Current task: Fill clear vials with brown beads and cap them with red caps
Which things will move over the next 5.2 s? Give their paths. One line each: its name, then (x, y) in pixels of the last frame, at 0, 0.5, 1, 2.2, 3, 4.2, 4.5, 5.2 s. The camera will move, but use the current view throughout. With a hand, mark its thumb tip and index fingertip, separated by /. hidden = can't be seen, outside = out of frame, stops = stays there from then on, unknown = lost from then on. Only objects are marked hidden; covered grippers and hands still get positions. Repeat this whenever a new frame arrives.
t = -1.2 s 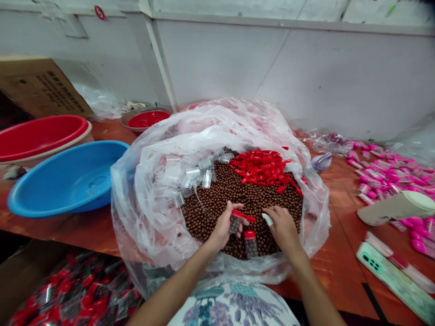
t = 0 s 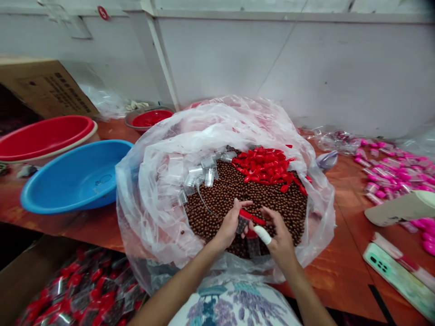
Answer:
clear vial: (241, 225) (246, 232) (245, 236) (273, 242) stops
red cap: (246, 215) (250, 220) (248, 226) hidden (272, 230) stops
clear vial: hidden hidden hidden (229, 216) (249, 200) (251, 207) (249, 209) (249, 212)
left hand: (237, 202)/(251, 203) (243, 207)/(259, 211) (248, 216)/(258, 214) (228, 222)/(230, 213) (249, 202)/(251, 197) (249, 212)/(250, 202) (247, 217)/(248, 204) (248, 222)/(249, 206)
right hand: (259, 229)/(259, 213) (248, 239)/(252, 213) (248, 241)/(248, 220) (241, 193)/(239, 179) (272, 193)/(265, 182) (267, 206)/(269, 188) (263, 210)/(259, 195) (269, 208)/(265, 199)

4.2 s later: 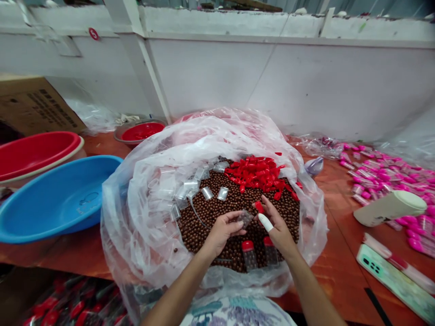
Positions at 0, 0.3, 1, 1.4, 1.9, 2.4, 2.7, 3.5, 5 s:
clear vial: (245, 218) (244, 221) (244, 224) (246, 229) (245, 230) (242, 236) (240, 239) (238, 242) (257, 253)
red cap: (259, 206) (253, 211) (261, 212) (252, 217) (250, 221) (246, 225) (243, 226) (240, 229) (255, 241)
left hand: (244, 224)/(244, 213) (242, 229)/(243, 215) (243, 234)/(243, 217) (247, 239)/(247, 221) (248, 239)/(248, 222) (234, 216)/(250, 222) (237, 217)/(248, 218) (237, 219)/(246, 219) (226, 196)/(224, 191)
right hand: (261, 216)/(262, 198) (258, 220)/(253, 205) (264, 218)/(259, 209) (258, 220)/(252, 214) (257, 229)/(249, 218) (243, 245)/(244, 221) (245, 244)/(243, 220) (245, 233)/(239, 228) (258, 253)/(254, 224)

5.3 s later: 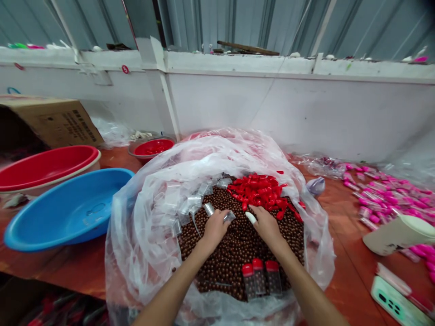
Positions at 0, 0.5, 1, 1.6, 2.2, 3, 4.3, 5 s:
clear vial: (229, 217) (241, 223) (247, 222) (245, 242) (247, 253) (243, 258) (266, 271) (266, 271)
red cap: hidden (267, 206) (275, 233) (249, 233) (250, 239) (246, 245) (265, 256) (265, 256)
clear vial: (209, 209) (209, 209) (209, 209) (209, 209) (209, 209) (209, 209) hidden (237, 217)
left hand: (229, 222)/(230, 213) (243, 228)/(244, 218) (250, 229)/(250, 223) (249, 251)/(250, 240) (247, 238)/(253, 244) (239, 234)/(250, 238) (221, 213)/(222, 210) (238, 218)/(240, 213)
right hand: (251, 214)/(248, 206) (262, 213)/(265, 200) (276, 235)/(271, 226) (257, 242)/(249, 230) (249, 261)/(250, 236) (249, 264)/(257, 231) (248, 203)/(241, 197) (253, 205)/(247, 198)

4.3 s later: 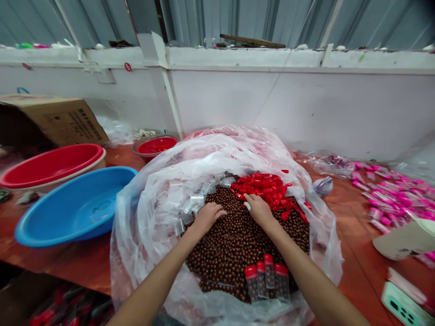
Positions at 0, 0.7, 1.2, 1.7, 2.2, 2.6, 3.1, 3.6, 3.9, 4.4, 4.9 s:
clear vial: hidden (239, 216) (244, 214) (247, 219) (248, 238) (249, 246) (241, 257) (245, 264) (243, 264) (247, 259) (247, 259)
red cap: hidden hidden (256, 196) (270, 216) (253, 228) (253, 233) (243, 239) (248, 242) (246, 245) (242, 242) (242, 242)
left hand: (224, 213)/(225, 211) (241, 218)/(244, 214) (248, 215)/(249, 211) (251, 223)/(250, 213) (251, 241)/(252, 228) (249, 237)/(253, 230) (238, 234)/(248, 232) (242, 233)/(255, 239) (244, 240)/(252, 236) (200, 202)/(203, 197) (223, 220)/(226, 214)
right hand: (251, 204)/(244, 197) (256, 206)/(251, 198) (252, 201)/(253, 190) (272, 223)/(269, 213) (263, 236)/(253, 227) (251, 253)/(252, 231) (252, 262)/(254, 234) (245, 268)/(248, 235) (245, 269)/(246, 242) (268, 271)/(261, 238) (240, 200)/(236, 195)

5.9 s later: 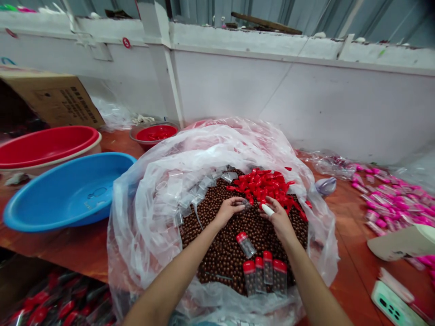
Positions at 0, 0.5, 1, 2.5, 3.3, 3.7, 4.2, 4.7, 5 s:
clear vial: (243, 205) (243, 217) (245, 231) (248, 244) (246, 257) (244, 261) (244, 260) (242, 264) (241, 265)
red cap: (264, 201) (263, 214) (251, 222) (253, 230) (244, 242) (246, 246) (245, 245) (242, 248) (243, 250)
left hand: (246, 208)/(246, 200) (244, 219)/(245, 209) (250, 239)/(250, 225) (252, 246)/(253, 232) (235, 233)/(246, 229) (243, 239)/(253, 238) (227, 230)/(252, 233) (240, 237)/(247, 237) (241, 241)/(249, 240)
right hand: (263, 207)/(265, 198) (264, 218)/(264, 206) (258, 228)/(253, 218) (255, 247)/(255, 228) (246, 262)/(246, 240) (249, 266)/(252, 238) (244, 266)/(247, 235) (243, 269)/(247, 237) (245, 269)/(243, 243)

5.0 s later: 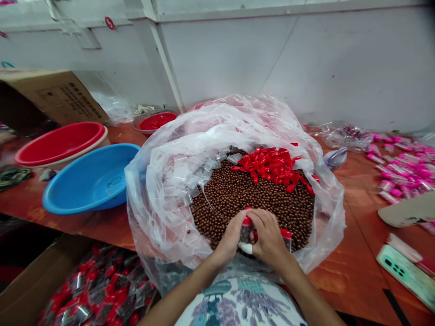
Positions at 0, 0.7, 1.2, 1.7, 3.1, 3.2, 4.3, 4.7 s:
red-capped vial of beads: hidden (258, 240) (259, 237) (243, 219) hidden hidden hidden hidden
clear vial: (286, 241) (285, 240) (275, 238) hidden hidden hidden hidden hidden
clear vial: (245, 233) (249, 240) (253, 238) hidden hidden hidden hidden hidden
red cap: (247, 220) (248, 234) (253, 233) hidden hidden hidden hidden hidden
clear vial: hidden hidden hidden hidden hidden hidden (231, 201) (247, 194)
left hand: (244, 212)/(253, 212) (261, 244)/(252, 238) (267, 255)/(264, 227) (255, 232)/(244, 206) unknown
right hand: (250, 236)/(246, 214) (282, 244)/(289, 225) (265, 241)/(270, 220) (252, 220)/(251, 206) (144, 310)/(114, 282) (164, 288)/(141, 262) (262, 187)/(256, 182) (280, 203)/(270, 193)

